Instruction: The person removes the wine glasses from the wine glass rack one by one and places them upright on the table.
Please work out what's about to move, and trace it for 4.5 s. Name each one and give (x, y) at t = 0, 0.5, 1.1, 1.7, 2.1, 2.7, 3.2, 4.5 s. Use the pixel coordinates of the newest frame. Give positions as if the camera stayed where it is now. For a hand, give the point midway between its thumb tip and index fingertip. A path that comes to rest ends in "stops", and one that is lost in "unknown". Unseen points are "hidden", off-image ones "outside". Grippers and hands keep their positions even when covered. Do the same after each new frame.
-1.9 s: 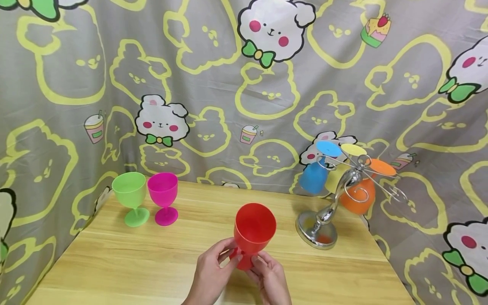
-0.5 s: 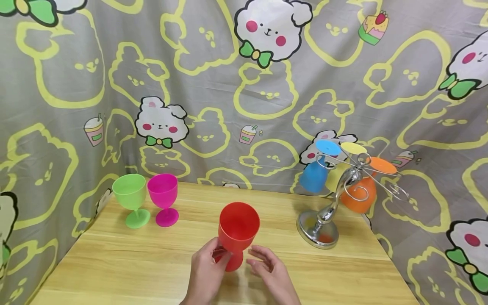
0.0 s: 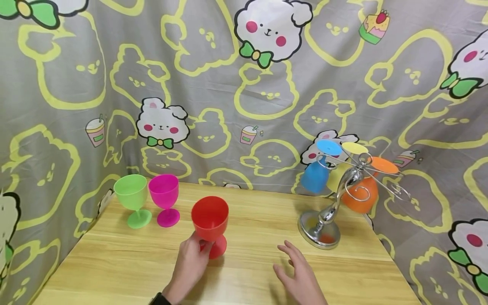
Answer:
red plastic wine glass: (211, 226) (206, 224) (199, 212) (195, 204) stops
left hand: (217, 241) (209, 236) (204, 224) (200, 215) (198, 214) (193, 214) (205, 239) (220, 254)
right hand: (280, 258) (288, 272) (286, 278) (285, 283) (284, 283) (282, 284) (274, 276) (256, 261)

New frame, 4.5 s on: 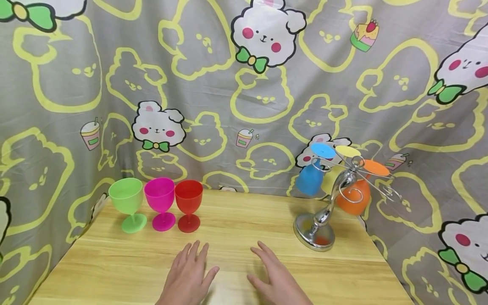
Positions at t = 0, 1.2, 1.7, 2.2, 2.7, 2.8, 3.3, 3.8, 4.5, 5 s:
orange plastic wine glass: (359, 191) (359, 191) (358, 191) (355, 189) (359, 191) (359, 191) (363, 194) (372, 196) (361, 238) (308, 246)
right hand: (253, 263) (375, 159) (376, 165) (377, 168) (391, 172) (391, 171) (392, 171) (407, 175) (399, 219) (346, 240)

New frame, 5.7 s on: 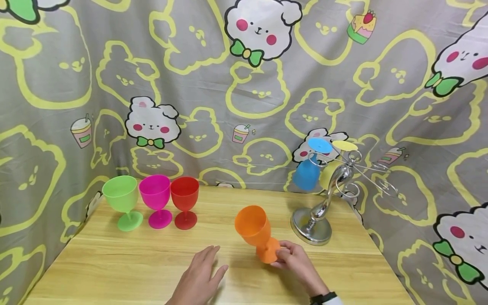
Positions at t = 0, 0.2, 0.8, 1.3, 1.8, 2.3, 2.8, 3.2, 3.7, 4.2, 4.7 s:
orange plastic wine glass: (257, 234) (245, 236) (235, 236) (234, 238) (227, 237) (212, 241) (177, 244) (149, 235) (130, 232) (121, 230) (114, 228)
left hand: (228, 258) (232, 251) (238, 252) (237, 253) (232, 251) (214, 254) (181, 258) (153, 251) (138, 249) (130, 244) (123, 242)
right hand: (280, 251) (262, 255) (240, 262) (238, 262) (241, 260) (264, 257) (275, 260) (280, 259) (281, 260) stops

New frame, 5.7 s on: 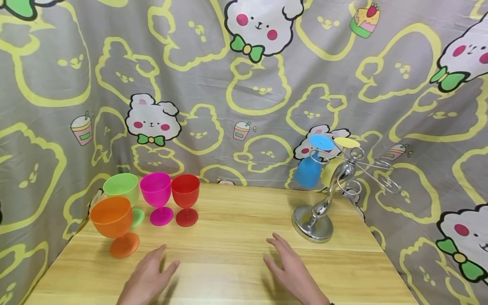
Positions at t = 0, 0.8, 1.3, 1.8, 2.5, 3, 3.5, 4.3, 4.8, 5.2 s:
yellow plastic wine glass: (334, 168) (334, 168) (334, 168) (334, 168) (334, 168) (334, 168) (332, 168) (341, 170) (347, 171) (350, 176)
left hand: (175, 251) (216, 246) (215, 249) (215, 250) (213, 253) (212, 254) (214, 258) (216, 259) stops
right hand: (270, 251) (248, 255) (268, 240) (312, 199) (368, 132) (363, 135) (353, 142) unknown

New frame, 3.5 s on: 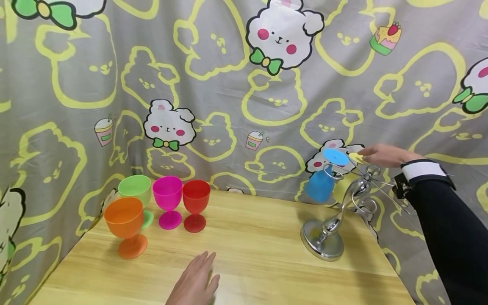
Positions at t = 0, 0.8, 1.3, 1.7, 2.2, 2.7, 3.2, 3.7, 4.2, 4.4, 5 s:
yellow plastic wine glass: (346, 182) (356, 185) (362, 186) (366, 192) (373, 186) (349, 176) (344, 160) (354, 133) (346, 128) (337, 137) (308, 214)

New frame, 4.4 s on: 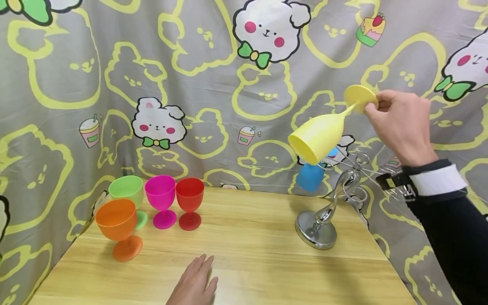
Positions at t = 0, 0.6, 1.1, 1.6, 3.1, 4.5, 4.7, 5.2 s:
yellow plastic wine glass: (326, 130) (301, 207) (292, 230) (254, 243) (219, 241) (161, 231) (158, 227) (154, 223)
left hand: (220, 270) (218, 267) (222, 259) (240, 260) (224, 256) (169, 245) (166, 241) (162, 236)
right hand: (377, 103) (316, 200) (293, 250) (253, 266) (247, 264) (296, 264) stops

